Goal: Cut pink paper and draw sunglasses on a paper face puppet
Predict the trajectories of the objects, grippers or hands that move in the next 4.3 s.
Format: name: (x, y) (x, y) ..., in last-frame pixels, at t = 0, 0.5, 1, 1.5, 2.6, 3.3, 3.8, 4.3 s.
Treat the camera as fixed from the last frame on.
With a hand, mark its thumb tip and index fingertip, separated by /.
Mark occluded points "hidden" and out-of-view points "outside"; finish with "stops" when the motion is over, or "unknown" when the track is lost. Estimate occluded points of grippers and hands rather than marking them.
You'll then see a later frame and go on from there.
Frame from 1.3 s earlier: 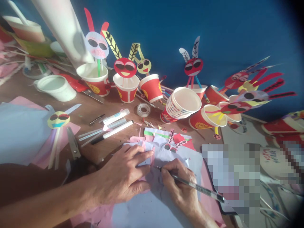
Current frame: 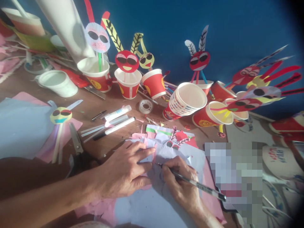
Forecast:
black pen with clear barrel: (193, 182) (193, 181) (192, 180) (191, 180) (192, 178) (190, 175) (188, 177) (187, 177)
right hand: (165, 166)/(167, 174) (165, 164)/(167, 172) (165, 164)/(167, 171) (165, 163)/(166, 170) (166, 162)/(167, 168) (166, 161)/(166, 166) (162, 159)/(164, 165) (163, 158)/(164, 165)

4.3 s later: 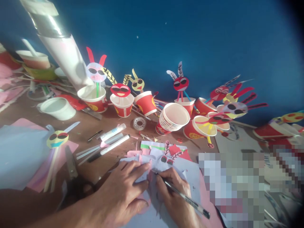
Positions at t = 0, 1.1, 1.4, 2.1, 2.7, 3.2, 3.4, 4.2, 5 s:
black pen with clear barrel: (182, 194) (186, 190) (184, 186) (182, 185) (182, 188) (184, 189) (186, 186) (185, 187) (183, 185)
right hand: (158, 175)/(160, 183) (163, 174)/(161, 174) (161, 170)/(162, 174) (159, 169)/(161, 173) (159, 171)/(162, 178) (161, 174)/(165, 183) (163, 173)/(166, 181) (162, 172)/(163, 178) (161, 170)/(162, 176)

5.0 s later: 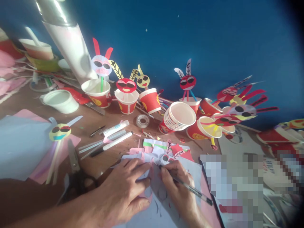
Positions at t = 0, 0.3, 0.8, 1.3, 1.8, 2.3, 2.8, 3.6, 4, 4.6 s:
left hand: (150, 200)/(150, 189) (150, 200)/(150, 189) (150, 200)/(151, 188) (151, 203)/(154, 185) (150, 203)/(154, 184) (150, 203)/(153, 187) (150, 203)/(153, 185) (150, 204)/(152, 187) (150, 210)/(153, 185) (149, 207)/(151, 188)
right hand: (164, 168)/(164, 174) (162, 168)/(163, 174) (163, 168)/(164, 173) (162, 169)/(163, 175) (162, 169)/(163, 176) (161, 170)/(163, 177) (164, 172)/(164, 178) (160, 172)/(161, 177) (160, 171)/(162, 177) (164, 175)/(167, 183)

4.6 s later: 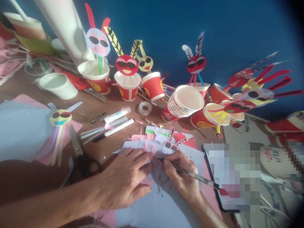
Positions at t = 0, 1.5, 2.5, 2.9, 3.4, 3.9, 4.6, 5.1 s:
black pen with clear barrel: (190, 174) (191, 174) (192, 174) (192, 176) (192, 175) (193, 177) (192, 168) outside
right hand: (166, 160)/(169, 168) (167, 160)/(170, 168) (168, 162)/(171, 170) (166, 164)/(170, 171) (166, 163)/(170, 170) (166, 165)/(171, 174) (174, 160)/(176, 167) (216, 209)/(200, 204)

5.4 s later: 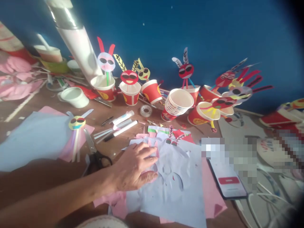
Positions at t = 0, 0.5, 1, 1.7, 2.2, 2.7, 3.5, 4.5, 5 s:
black pen with clear barrel: (216, 179) (190, 166) (189, 170) (187, 171) (189, 170) (188, 172) (188, 169) (187, 170) (185, 168)
left hand: (157, 177)/(159, 162) (156, 175)/(156, 163) stops

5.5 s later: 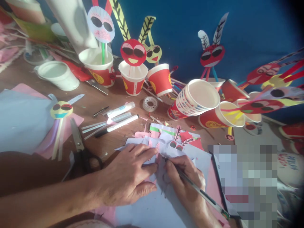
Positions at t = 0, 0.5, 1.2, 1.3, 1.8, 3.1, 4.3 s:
black pen with clear barrel: (196, 186) (195, 187) (197, 186) (197, 185) (198, 181) (196, 178) (196, 177)
right hand: (168, 162)/(169, 167) (167, 164)/(168, 169) (172, 164)/(171, 169) (172, 164)/(171, 169) (170, 160)/(171, 162) (168, 158)/(169, 165) (171, 156)/(171, 160)

